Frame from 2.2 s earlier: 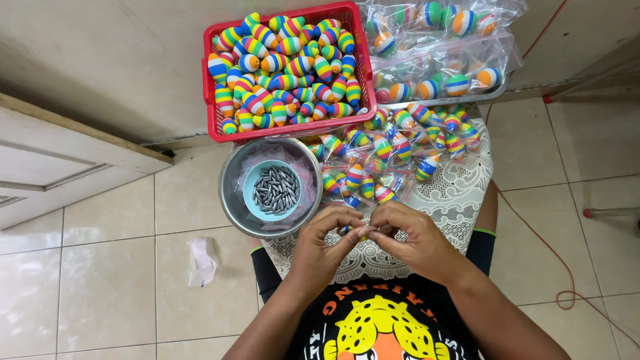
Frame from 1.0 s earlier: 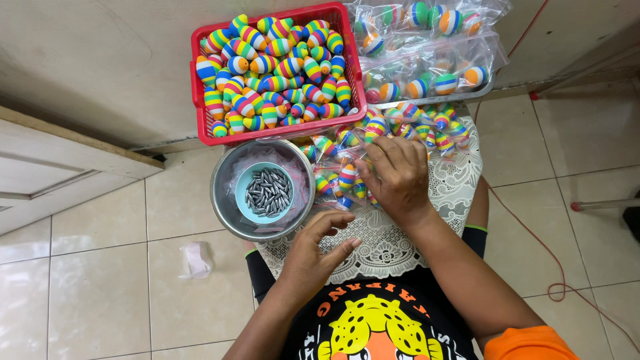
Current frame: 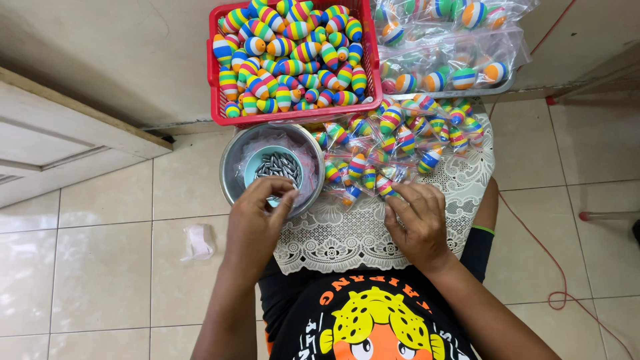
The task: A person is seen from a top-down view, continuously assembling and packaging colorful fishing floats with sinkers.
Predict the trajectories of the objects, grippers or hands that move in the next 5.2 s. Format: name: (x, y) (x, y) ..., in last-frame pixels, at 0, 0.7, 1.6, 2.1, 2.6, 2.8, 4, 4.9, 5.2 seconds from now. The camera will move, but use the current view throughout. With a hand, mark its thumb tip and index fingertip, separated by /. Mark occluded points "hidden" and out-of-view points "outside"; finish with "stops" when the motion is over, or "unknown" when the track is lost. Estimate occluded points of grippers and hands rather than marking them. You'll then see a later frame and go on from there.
left hand: (296, 193)/(294, 192) (310, 168)/(308, 164) (316, 167)/(304, 155) (306, 165)/(303, 155) (302, 163)/(301, 153) (299, 166)/(301, 153) (291, 151)/(291, 142) (319, 178)/(327, 161) (325, 171)/(329, 170)
right hand: (386, 207)/(387, 199) (378, 214)/(376, 207) (378, 213)/(377, 207) (378, 212)/(377, 208) (379, 212)/(378, 206) (380, 213)/(378, 207) (380, 212)/(378, 207) (361, 185)/(355, 171) (357, 171)/(349, 181)

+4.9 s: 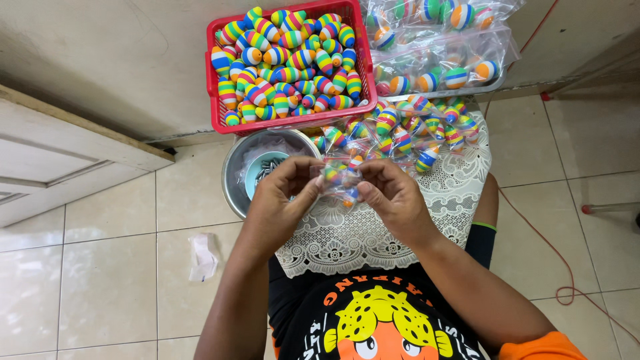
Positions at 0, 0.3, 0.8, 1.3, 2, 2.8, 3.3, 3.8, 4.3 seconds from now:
small clear zip bag: (340, 180) (341, 182) (348, 183) (347, 189) (351, 176) (360, 183) (365, 193) (354, 182) (354, 185)
left hand: (321, 179)/(327, 163) (325, 172)/(330, 171) (330, 177)/(331, 176) (332, 178)/(330, 174) (350, 176)/(347, 165) (356, 184)/(369, 177) (361, 188)/(365, 178) (362, 196)/(350, 150) (371, 204)/(361, 153)
right hand: (362, 185)/(356, 172) (357, 171)/(350, 181) (369, 171)/(362, 183) (362, 186)/(364, 208) (367, 171)/(359, 179) (370, 190)/(361, 177) (376, 192)/(371, 193) (370, 183)/(366, 182) (371, 180)/(358, 184)

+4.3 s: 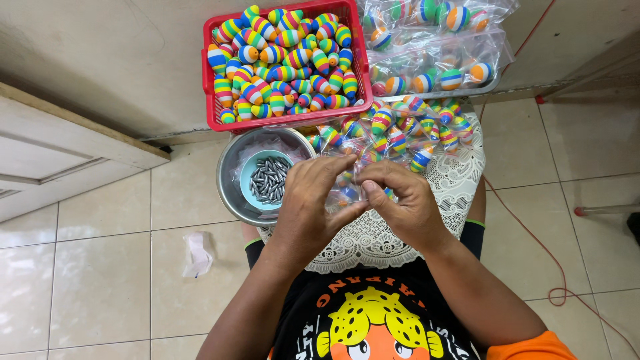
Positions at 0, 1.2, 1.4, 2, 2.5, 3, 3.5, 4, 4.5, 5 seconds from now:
small clear zip bag: (349, 184) (342, 181) (343, 182) (341, 184) (333, 181) (313, 187) (308, 189) (311, 184) (332, 172) (351, 170)
rainbow striped fishing float: hidden hidden hidden hidden hidden hidden hidden hidden (359, 154) (358, 168)
left hand: (366, 203)/(356, 152) (353, 188)/(346, 153) (359, 193)/(350, 158) (360, 195)/(349, 162) (350, 188)/(340, 158) (336, 204)/(318, 173) (331, 206)/(310, 173) (333, 196)/(311, 166) (355, 180)/(334, 143) (372, 180)/(358, 147)
right hand: (367, 180)/(354, 183) (349, 201)/(347, 185) (353, 197)/(352, 183) (347, 199)/(344, 179) (340, 207)/(337, 180) (364, 99)/(352, 94) (355, 98)/(339, 93) (362, 56)/(350, 46) (367, 165)/(368, 134) (371, 168)/(368, 157)

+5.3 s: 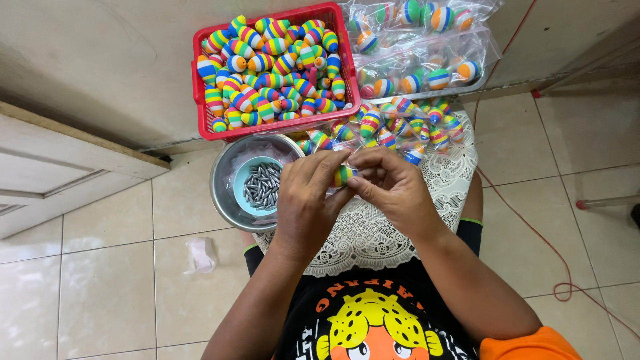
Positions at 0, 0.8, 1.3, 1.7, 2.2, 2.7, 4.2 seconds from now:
small clear zip bag: (340, 176) (332, 176) (336, 179) (339, 183) (344, 183) (343, 186) (344, 192)
rainbow striped fishing float: (343, 176) (323, 178) (329, 183) (333, 186) (344, 188) (341, 192) (344, 202)
left hand: (359, 180)/(350, 149) (346, 184)/(331, 153) (336, 179)/(331, 158) (343, 180)/(340, 176) (346, 178)/(348, 180) (340, 174)/(344, 178) (347, 186)/(346, 186)
right hand: (348, 180)/(348, 165) (356, 183)/(347, 182) (358, 182)/(353, 183) (356, 185)/(355, 188) (355, 186)/(357, 184) (356, 189)/(355, 187) (347, 192)/(347, 190)

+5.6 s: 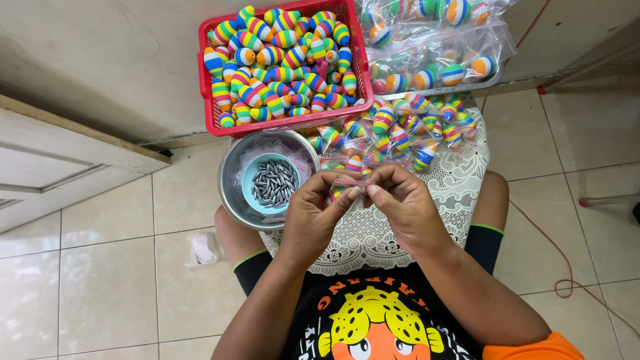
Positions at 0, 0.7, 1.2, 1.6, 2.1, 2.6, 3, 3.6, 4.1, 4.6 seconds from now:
rainbow striped fishing float: (342, 193) (355, 196) (357, 199) (358, 204) (353, 203) (345, 194) (353, 194) (349, 194) (351, 196) (352, 198)
left hand: (358, 189)/(354, 182) (355, 187)/(353, 185) (350, 185)/(352, 186) (357, 188)/(355, 187) (349, 183)/(350, 187) (331, 175)/(336, 181) (353, 184)/(354, 185) (358, 188)/(358, 187) (352, 186)/(351, 187) (349, 188)/(346, 190)
right hand: (369, 188)/(369, 183) (361, 190)/(361, 185) (362, 191)/(363, 189) (359, 192)/(359, 193) (357, 193)/(359, 192) (362, 195)/(363, 195) (362, 191)/(361, 181) (359, 191)/(360, 189) (359, 192)/(360, 191) (363, 194)/(366, 193)

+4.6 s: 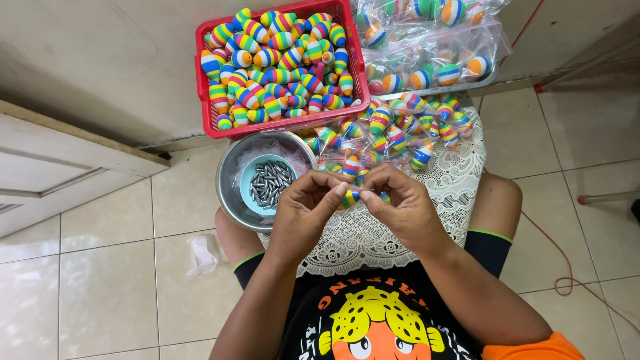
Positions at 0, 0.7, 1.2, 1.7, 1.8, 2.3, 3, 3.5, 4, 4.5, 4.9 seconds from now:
small clear zip bag: (351, 193) (357, 194) (351, 202) (343, 197) (344, 194) (350, 210) (407, 198) (419, 177) stops
rainbow striped fishing float: (349, 198) (356, 200) (350, 210) (341, 202) (342, 197) (349, 213) (407, 199) (418, 178) stops
left hand: (346, 188)/(343, 190) (356, 190)/(352, 191) (356, 199)/(352, 200) (341, 189)/(338, 192) (337, 189)/(334, 191) (345, 202)/(343, 205) (363, 211)/(363, 199) (301, 197)/(305, 186) (257, 186)/(260, 180) (237, 184)/(236, 180) (291, 180)/(288, 175)
right hand: (360, 193)/(363, 193) (357, 196)/(360, 195) (351, 202)/(350, 199) (354, 198)/(355, 197) (353, 199)/(356, 198) (364, 215)/(366, 214) (423, 197)/(419, 195) (427, 172)/(418, 168) (420, 193)/(422, 179) (418, 186)/(421, 174) (424, 191)/(428, 180)

